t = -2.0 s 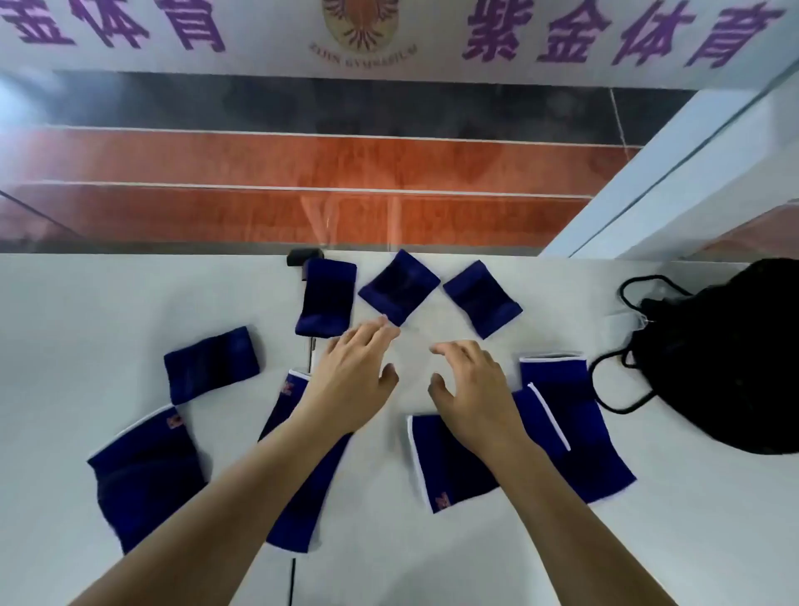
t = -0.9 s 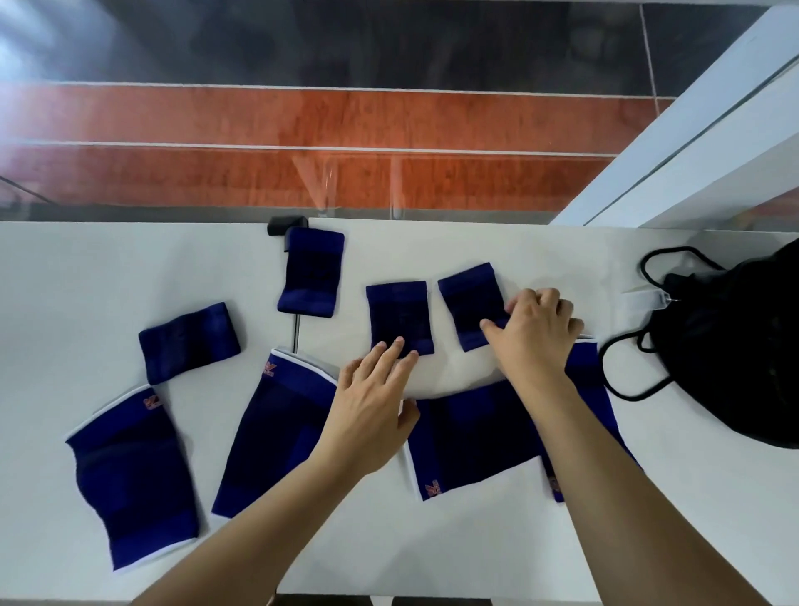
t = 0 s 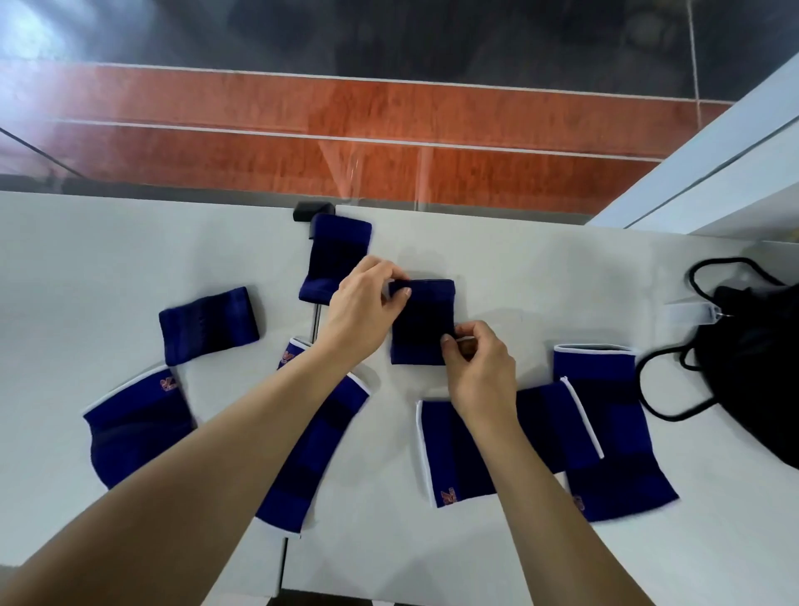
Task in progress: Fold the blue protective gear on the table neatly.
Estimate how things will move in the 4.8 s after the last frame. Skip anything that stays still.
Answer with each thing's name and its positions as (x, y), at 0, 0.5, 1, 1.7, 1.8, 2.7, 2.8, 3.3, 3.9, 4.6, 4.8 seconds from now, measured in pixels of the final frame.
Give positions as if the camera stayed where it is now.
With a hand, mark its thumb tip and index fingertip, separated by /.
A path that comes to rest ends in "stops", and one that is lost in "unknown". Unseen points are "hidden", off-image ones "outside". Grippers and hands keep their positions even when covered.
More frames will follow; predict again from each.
small blue wristband: (424, 316) (423, 318) (422, 319) (428, 333) (428, 328) (432, 318) (434, 318) (493, 277) (538, 260) stops
small blue wristband: (422, 321) (422, 318) (421, 320) (429, 327) (429, 319) (433, 309) (435, 309) (494, 270) (540, 254) stops
small blue wristband: (336, 257) (336, 257) (336, 257) (336, 257) (336, 257) (336, 257) (336, 257) (336, 257) (369, 261) (402, 269) (429, 272)
small blue wristband: (208, 325) (208, 325) (208, 325) (208, 325) (208, 325) (208, 325) (208, 325) (208, 325) (208, 325) (206, 325) (251, 296)
left hand: (405, 289)/(405, 284) (404, 284)/(403, 275) (410, 379)/(413, 343) (409, 358)/(415, 336) (409, 344)/(407, 319) (411, 311)/(407, 295) (412, 311)/(407, 294) (468, 273)/(466, 251) (382, 328)/(379, 291) (235, 332)/(239, 302) (280, 314)/(289, 289)
right hand: (450, 333)/(452, 333) (447, 326)/(456, 331) (450, 341)/(459, 349) (452, 358)/(447, 335) (450, 344)/(449, 326) (451, 323)/(463, 291) (456, 323)/(466, 299) (509, 329)/(511, 280) (527, 318)/(542, 272) (421, 349)/(412, 306) (443, 354)/(439, 311)

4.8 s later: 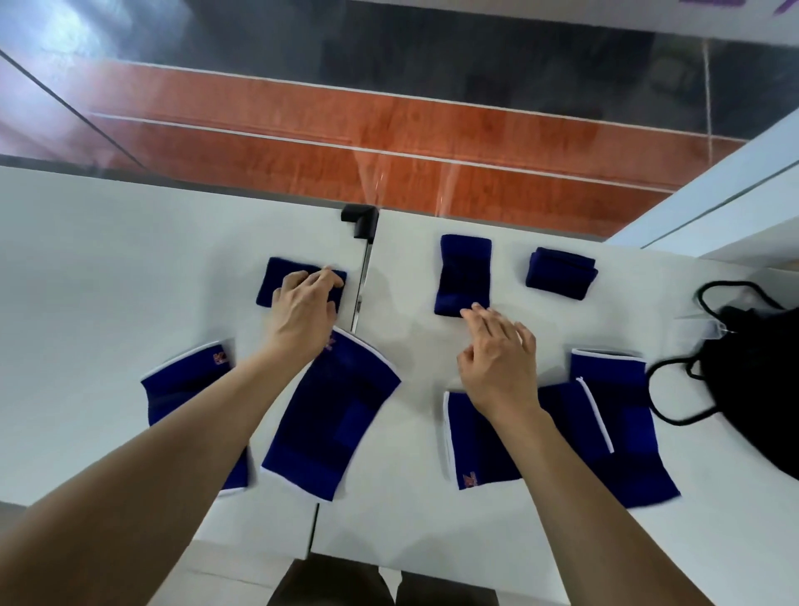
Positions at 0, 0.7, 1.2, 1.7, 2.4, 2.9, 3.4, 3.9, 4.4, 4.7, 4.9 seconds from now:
small blue wristband: (463, 275) (487, 277) (487, 277) (487, 277) hidden hidden (475, 288) (471, 305) (474, 286) stops
small blue wristband: (301, 285) (412, 300) (410, 304) (454, 283) (484, 279) (483, 278) (475, 288) (472, 294) (476, 279) stops
left hand: (326, 302)/(335, 281) (397, 306)/(408, 279) (386, 290)/(389, 283) (439, 252)/(445, 247) (467, 249)/(463, 243) (466, 249)/(462, 232) (458, 342)/(463, 300) (450, 324)/(451, 307) (462, 277)/(455, 270) (461, 266)/(452, 265) (458, 271)/(446, 268)
right hand: (472, 349)/(469, 310) (491, 350)/(489, 315) (461, 329)/(463, 303) (481, 313)/(483, 308) (513, 298)/(510, 302) (510, 296)/(513, 304) (497, 306)/(500, 317) (494, 336)/(491, 308) (495, 295)/(493, 303) (494, 285)/(494, 298) (491, 281)/(497, 299)

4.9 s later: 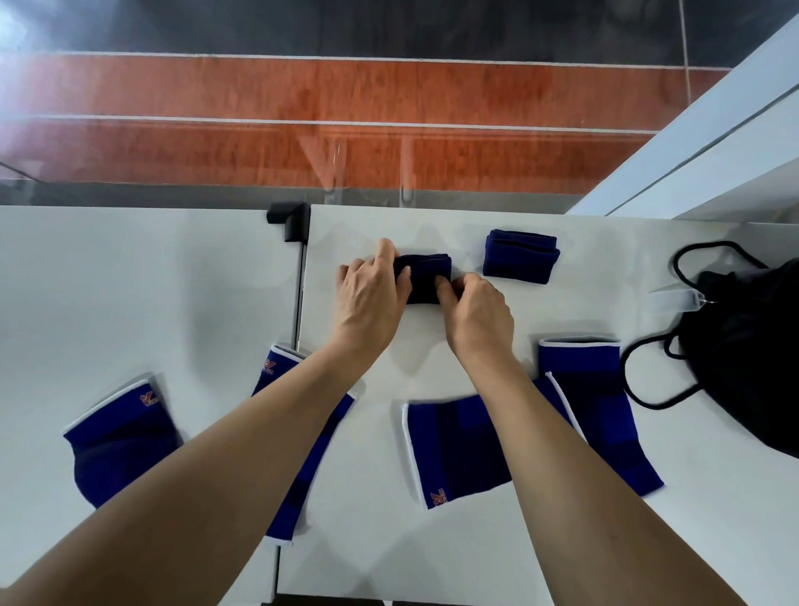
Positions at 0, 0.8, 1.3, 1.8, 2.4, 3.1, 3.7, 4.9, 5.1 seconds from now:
small blue wristband: (423, 279) (431, 264) stops
small blue wristband: (423, 271) (432, 257) stops
blue white-trimmed support sleeve: (483, 445) (483, 445) (483, 445) (474, 446) (432, 439) (451, 464) (451, 464) hidden hidden
blue white-trimmed support sleeve: (597, 417) (597, 417) (597, 417) (597, 417) (597, 417) (573, 424) (532, 486) (445, 434) (446, 431)
left hand: (402, 269)/(390, 266) (394, 274)/(406, 239) (397, 298)/(413, 245) (408, 498)/(425, 451) (392, 543)/(405, 488) (438, 566)/(443, 520) (460, 450)/(459, 463) (401, 370)/(407, 364) (402, 370)/(406, 364)
right hand: (442, 275)/(452, 292) (453, 316)/(448, 267) (461, 315)/(458, 263) (493, 485)/(495, 446) (452, 525)/(455, 475) (597, 508)/(599, 496) (657, 571)/(635, 557) (490, 512)/(497, 509) (490, 508)/(497, 507)

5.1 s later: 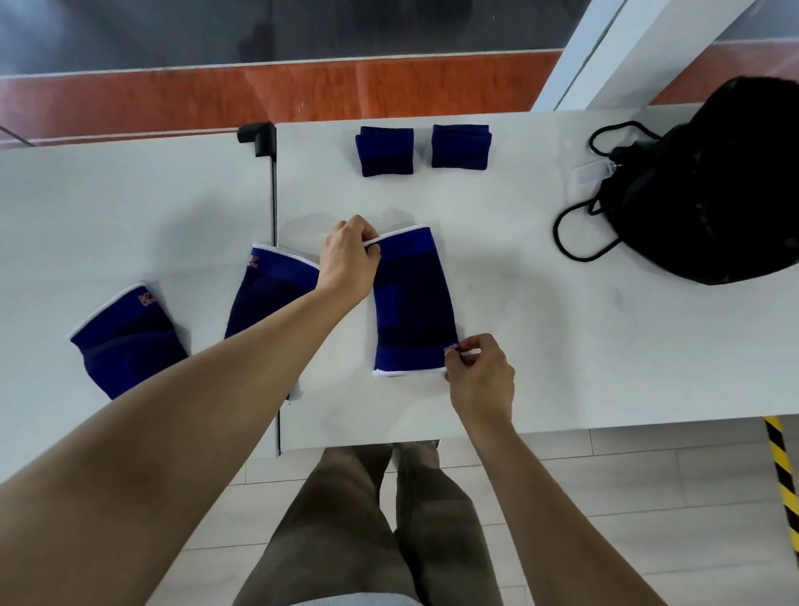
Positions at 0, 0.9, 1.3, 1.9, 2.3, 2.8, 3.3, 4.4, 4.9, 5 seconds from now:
blue white-trimmed support sleeve: hidden (413, 312) (412, 337) (398, 310) (396, 302) (400, 299) (444, 269) (492, 250) stops
blue white-trimmed support sleeve: (413, 300) (413, 306) (406, 313) (394, 284) (395, 289) (399, 287) (444, 258) (493, 239) stops
blue white-trimmed support sleeve: (265, 307) (265, 307) (265, 307) (265, 307) (265, 307) (265, 307) (265, 307) (288, 323) (363, 311) (369, 300)
left hand: (368, 244)/(372, 241) (401, 399)/(401, 348) (395, 373)/(392, 369) (362, 304)/(361, 308) (359, 282)/(355, 291) (380, 316)/(382, 286) (417, 281)/(433, 249) (348, 366)/(318, 329) (351, 385)/(350, 343) (327, 380)/(324, 332)
right hand: (454, 347)/(461, 347) (457, 355)/(449, 347) (444, 367)/(439, 342) (436, 296)/(435, 303) (431, 281)/(437, 291) (431, 281)/(440, 286) (461, 325)/(461, 282) (447, 341)/(441, 296) (415, 381)/(400, 344) (412, 387)/(400, 347)

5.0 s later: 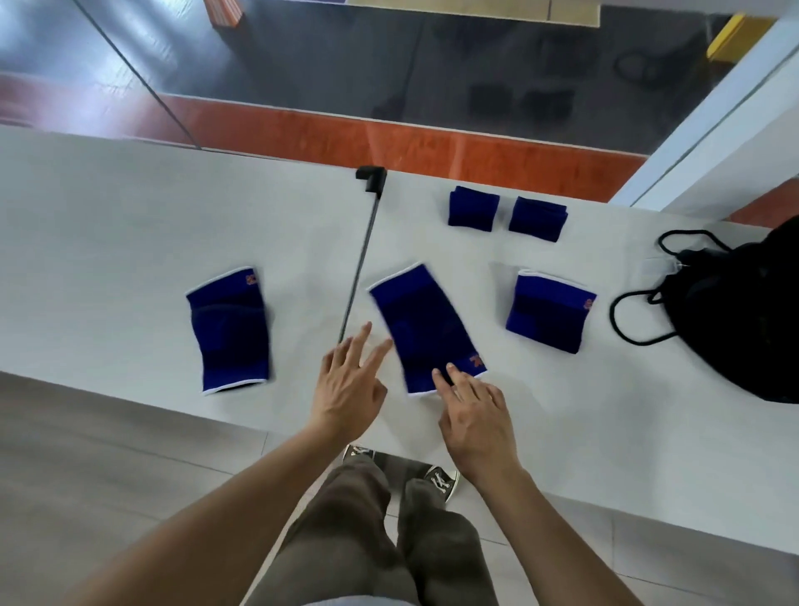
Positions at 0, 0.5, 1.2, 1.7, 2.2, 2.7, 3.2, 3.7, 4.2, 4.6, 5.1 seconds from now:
blue white-trimmed support sleeve: (230, 330) (254, 334) (316, 355) (367, 353) (440, 321) (436, 317) (438, 316) (437, 313) (436, 314) (436, 313) (438, 326)
left hand: (374, 386)/(383, 344) (301, 430)/(296, 374) (323, 410)/(335, 404) (366, 270)/(378, 266) (411, 265)/(423, 253) (427, 254)/(437, 252) (429, 260)/(418, 255) (416, 362)/(410, 330) (409, 381)/(411, 350) (404, 372)/(409, 347) (399, 380)/(414, 352)
right hand: (447, 415)/(445, 376) (425, 393)/(436, 359) (388, 404)/(391, 353) (401, 378)/(403, 383) (477, 364)/(480, 358) (469, 359)/(471, 357) (467, 358)/(478, 358) (470, 359)/(481, 357) (470, 363)/(479, 363) (466, 362)/(477, 367) (471, 372)/(467, 362)

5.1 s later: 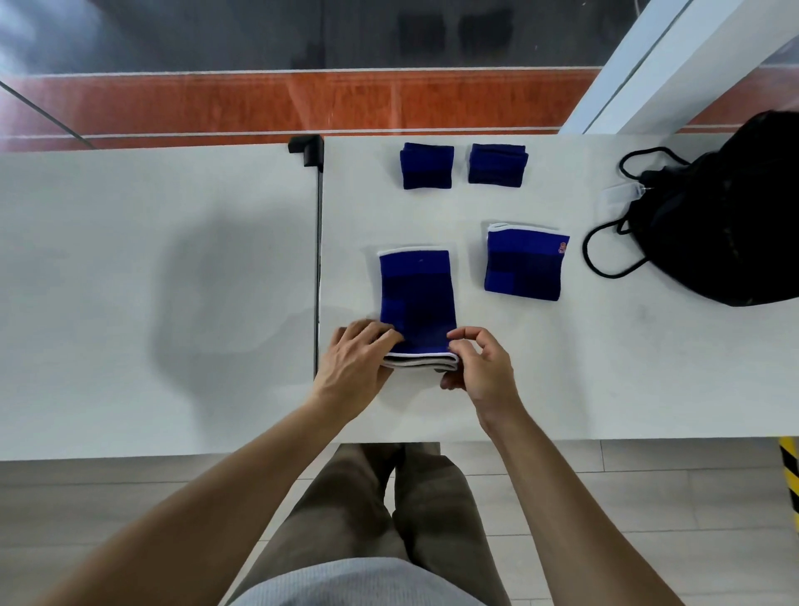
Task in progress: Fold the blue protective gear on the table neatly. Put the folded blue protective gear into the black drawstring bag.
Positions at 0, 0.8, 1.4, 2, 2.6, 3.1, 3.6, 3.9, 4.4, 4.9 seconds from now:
small blue wristband: (497, 166) (497, 166) (497, 166) (497, 166) (497, 166) (497, 166) (497, 166) (497, 166) (487, 166) (510, 185)
small blue wristband: (497, 160) (497, 160) (497, 160) (497, 160) (497, 160) (497, 160) (497, 160) (497, 160) (487, 161) (511, 180)
small blue wristband: (427, 167) (427, 167) (427, 167) (427, 167) (427, 167) (427, 167) (427, 167) (427, 167) (437, 173) (446, 220)
small blue wristband: (427, 160) (427, 160) (427, 160) (427, 160) (427, 160) (427, 160) (427, 160) (427, 160) (438, 168) (448, 215)
blue white-trimmed support sleeve: (418, 312) (413, 319) (418, 319) (496, 292) (530, 264) (535, 259) (534, 257) (526, 260) stops
blue white-trimmed support sleeve: (418, 304) (413, 307) (417, 306) (499, 278) (532, 251) (536, 248) (534, 245) (527, 247) stops
left hand: (389, 367)/(398, 335) (380, 305)/(378, 315) (387, 304)/(380, 320) (464, 264)/(461, 268) (498, 241)/(489, 246) (512, 267)/(517, 229) (515, 260)/(523, 221) (482, 221)/(498, 192) (428, 178)/(433, 149) (445, 212)/(431, 192)
right hand: (461, 344)/(455, 334) (449, 316)/(452, 320) (452, 314)/(458, 320) (539, 285)/(533, 285) (571, 253)/(562, 258) (555, 260)/(571, 235) (551, 264)/(554, 234) (550, 221)/(546, 205) (500, 174)/(501, 141) (518, 195)/(527, 170)

